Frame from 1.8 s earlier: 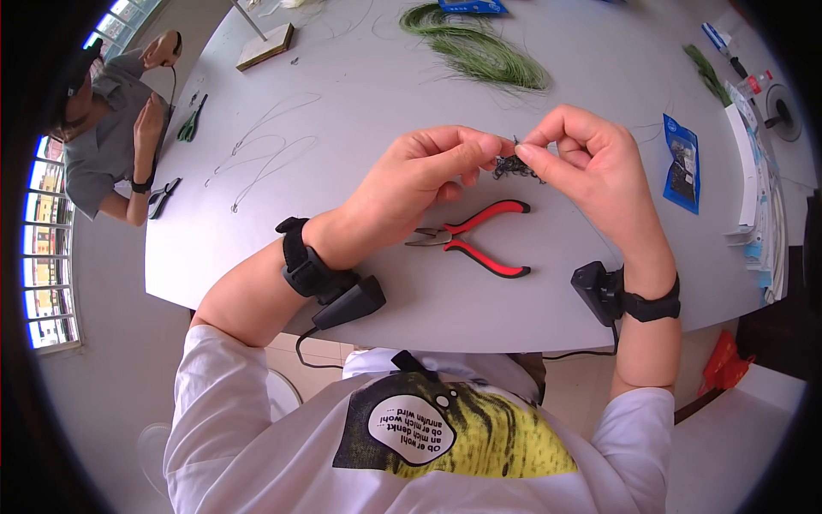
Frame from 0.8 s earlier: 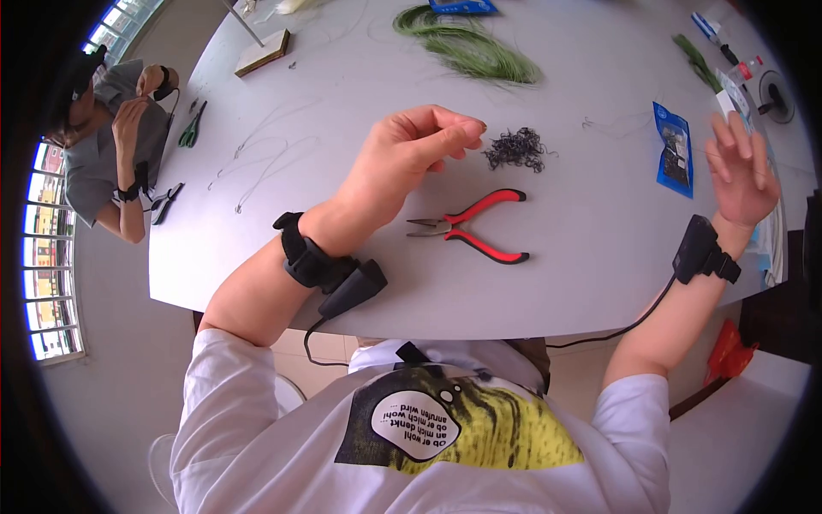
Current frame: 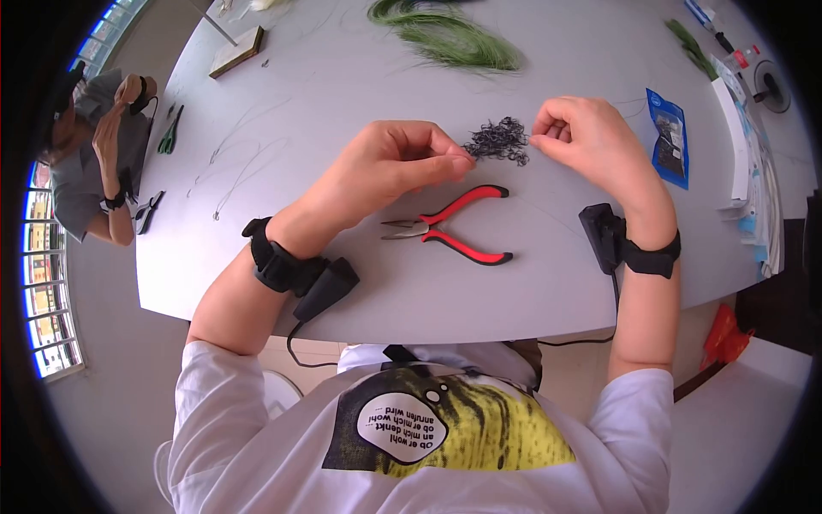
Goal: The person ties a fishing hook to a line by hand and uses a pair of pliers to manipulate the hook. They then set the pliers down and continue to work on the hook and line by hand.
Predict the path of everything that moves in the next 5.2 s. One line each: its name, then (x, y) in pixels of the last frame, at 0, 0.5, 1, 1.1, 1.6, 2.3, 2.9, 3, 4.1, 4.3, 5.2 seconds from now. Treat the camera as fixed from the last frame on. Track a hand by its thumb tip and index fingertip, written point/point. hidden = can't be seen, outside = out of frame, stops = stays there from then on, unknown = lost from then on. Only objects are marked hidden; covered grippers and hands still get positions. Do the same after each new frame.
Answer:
small dark fishing hook: hidden (518, 129) (473, 141) (470, 141) (466, 142) (473, 134) hidden hidden (435, 158) (436, 160) (466, 147)
thin green fishing line: (475, 161) (480, 156) (470, 147) (467, 147) (463, 146) (482, 137) (459, 171) (470, 169) (433, 167) (438, 172) (463, 154)
left hand: (464, 160)/(461, 170) (471, 153)/(468, 165) (461, 144)/(462, 156) (459, 145)/(460, 157) (454, 143)/(457, 155) (456, 136)/(458, 146) (450, 135)/(465, 121) (444, 132)/(463, 116) (423, 135)/(406, 178) (427, 156)/(414, 193) (459, 150)/(458, 161)
right hand: (542, 140)/(549, 136) (534, 131)/(542, 128) (505, 140)/(514, 147) (505, 143)/(511, 149) (502, 144)/(508, 149) (504, 147)/(510, 145) (474, 204)/(482, 199) (497, 198)/(505, 193) (459, 197)/(472, 188) (464, 193)/(474, 186) (484, 137)/(484, 129)

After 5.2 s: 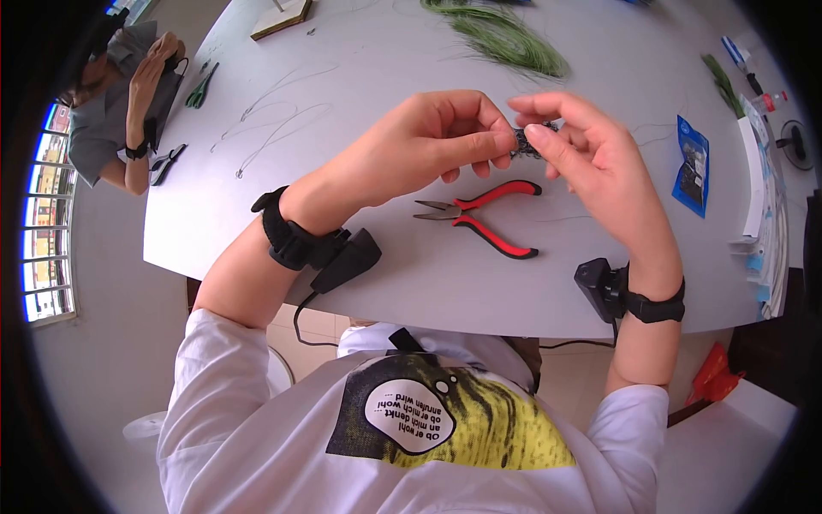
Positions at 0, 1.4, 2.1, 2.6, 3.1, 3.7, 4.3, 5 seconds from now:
small dark fishing hook: (518, 136) (529, 125) (529, 157) (527, 160) (517, 131) (518, 130) (508, 139) (511, 128)
thin green fishing line: (514, 143) (524, 131) (528, 150) (529, 153) (513, 135) (514, 139) (510, 124) (511, 125)
left hand: (511, 138)/(506, 149) (508, 123)/(516, 137) (513, 145)/(515, 154) (517, 147)/(516, 157) (505, 128)/(511, 147) (506, 137)/(504, 148) (495, 118)/(504, 127) (497, 115)/(504, 131)
right hand: (535, 130)/(534, 124) (543, 135)/(546, 136) (610, 139)/(613, 138) (577, 139)/(583, 137) (520, 120)/(518, 125) (533, 135)/(543, 134) (518, 139)/(524, 145) (520, 132)/(534, 134)

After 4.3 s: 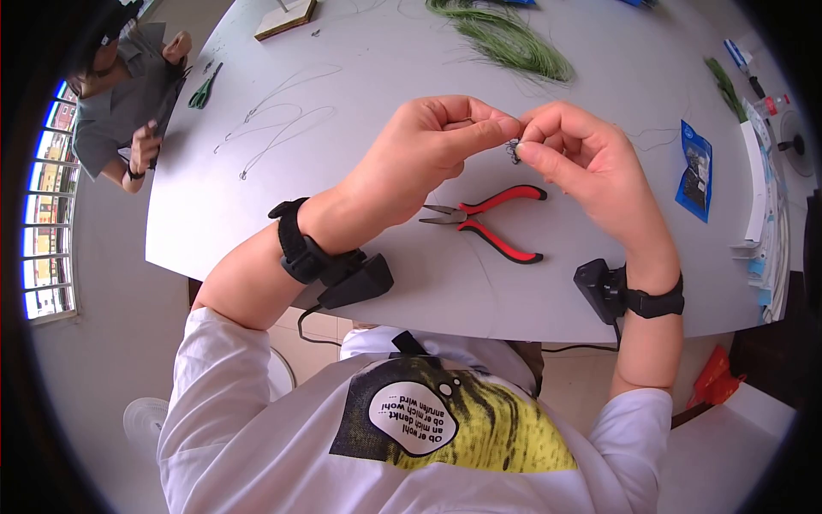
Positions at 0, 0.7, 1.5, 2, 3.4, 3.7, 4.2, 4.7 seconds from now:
small dark fishing hook: (516, 145) (520, 135) (517, 143) (516, 144) hidden (508, 102) (495, 102) (509, 129)
thin green fishing line: (519, 131) (520, 131) (515, 134) (517, 132) (507, 128) (438, 177) (494, 92) (508, 117)
left hand: (504, 125)/(512, 133) (506, 121)/(512, 137) (502, 126)/(508, 138) (503, 125)/(506, 137) (502, 118)/(503, 128) (488, 84)/(493, 97) (478, 87)/(475, 98) (498, 111)/(491, 123)
right hand: (526, 146)/(532, 152) (529, 138)/(542, 141) (527, 151)/(543, 129) (520, 146)/(533, 131) (506, 181)/(514, 127) (456, 231)/(447, 206) (713, 115)/(696, 150) (613, 99)/(594, 78)

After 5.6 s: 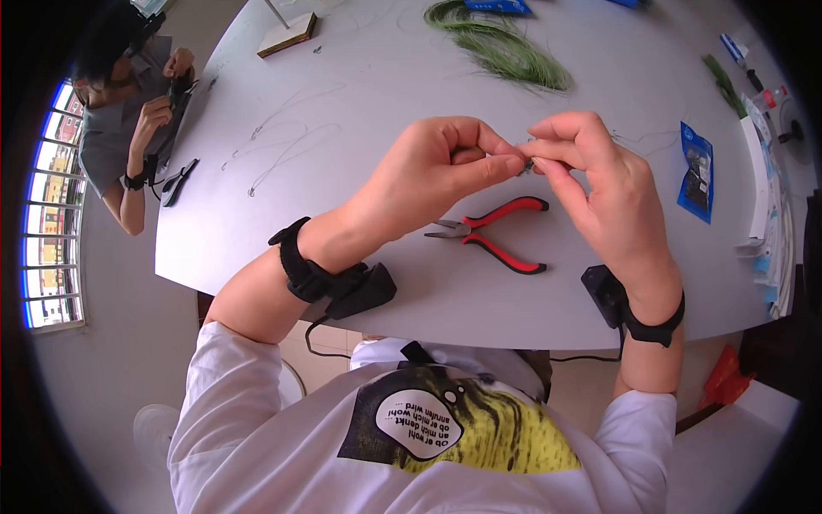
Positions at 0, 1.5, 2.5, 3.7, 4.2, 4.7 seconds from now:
small dark fishing hook: (528, 164) (532, 145) (522, 155) stops
right hand: (546, 155)/(551, 131) (551, 151)/(558, 151) (538, 164)/(556, 147) (533, 166)/(548, 154) stops

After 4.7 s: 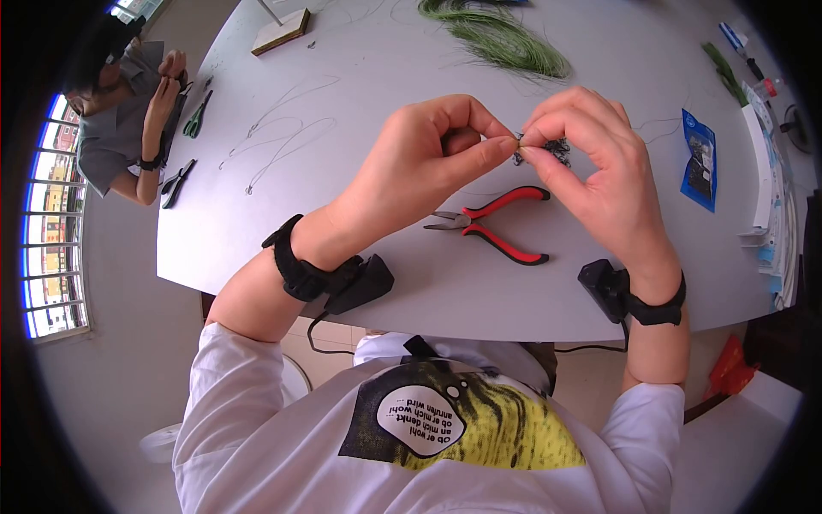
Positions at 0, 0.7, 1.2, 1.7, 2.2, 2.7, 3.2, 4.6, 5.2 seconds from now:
small dark fishing hook: (519, 144) (501, 113) (514, 138) (519, 143) (518, 146) (515, 143) (512, 140) (504, 135) (512, 141)
thin green fishing line: (518, 141) (445, 184) (512, 127) (518, 137) (517, 142) (513, 139) (511, 127) (502, 129) (509, 128)
left hand: (508, 147)/(501, 149) (483, 103)/(486, 114) (500, 124)/(496, 132) (511, 141)/(504, 150) (505, 149)/(498, 154) (504, 147)/(492, 149) (504, 134)/(495, 140) (484, 129)/(472, 126) (500, 142)/(490, 141)
right hand: (537, 152)/(547, 146) (489, 241)/(479, 215) (542, 156)/(557, 142) (532, 151)/(545, 146) (536, 153)/(545, 152) (530, 155)/(537, 153) (517, 132)/(515, 137) (521, 142)/(530, 137) (514, 128)/(512, 129)

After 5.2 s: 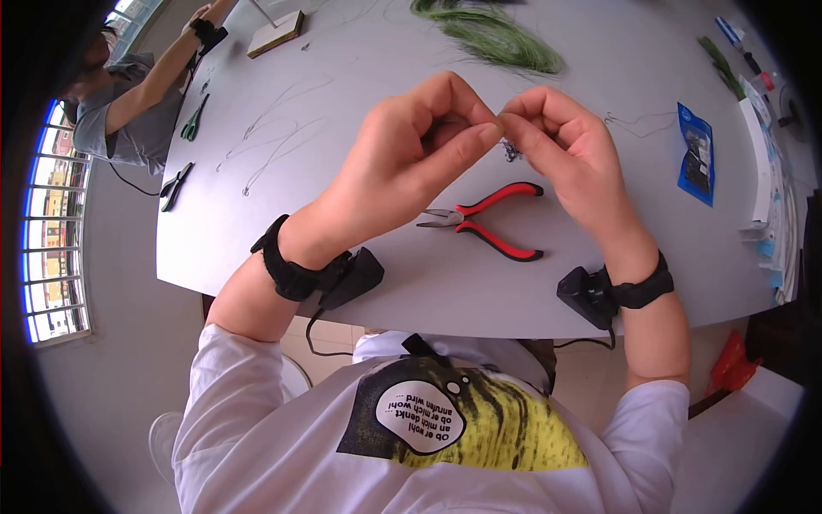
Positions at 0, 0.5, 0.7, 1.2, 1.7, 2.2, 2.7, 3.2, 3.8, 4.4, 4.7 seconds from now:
small dark fishing hook: (503, 136) (488, 108) (489, 104) (484, 101) (490, 117) (495, 122) (506, 130) (509, 128) (504, 136) (495, 123) (499, 120)
thin green fishing line: (500, 123) (472, 133) (469, 132) (480, 128) (483, 133) (488, 133) (504, 128) (505, 123) (501, 115) (481, 136) (485, 135)
left hand: (490, 138)/(481, 137) (472, 101)/(463, 106) (469, 98)/(463, 102) (464, 92)/(453, 99) (471, 110)/(461, 112) (474, 120)/(465, 120) (492, 141)/(478, 142) (494, 141)/(483, 140) (486, 126)/(475, 125) (468, 115)/(464, 112) (476, 116)/(468, 114)
right hand: (505, 123)/(503, 125) (488, 136)/(504, 146) (485, 133)/(496, 143) (499, 131)/(507, 128) (504, 138)/(513, 138) (509, 140)/(510, 134) (517, 124)/(523, 117) (517, 122)/(523, 117) (504, 125)/(497, 129) (493, 152)/(506, 161) (504, 151)/(516, 154)

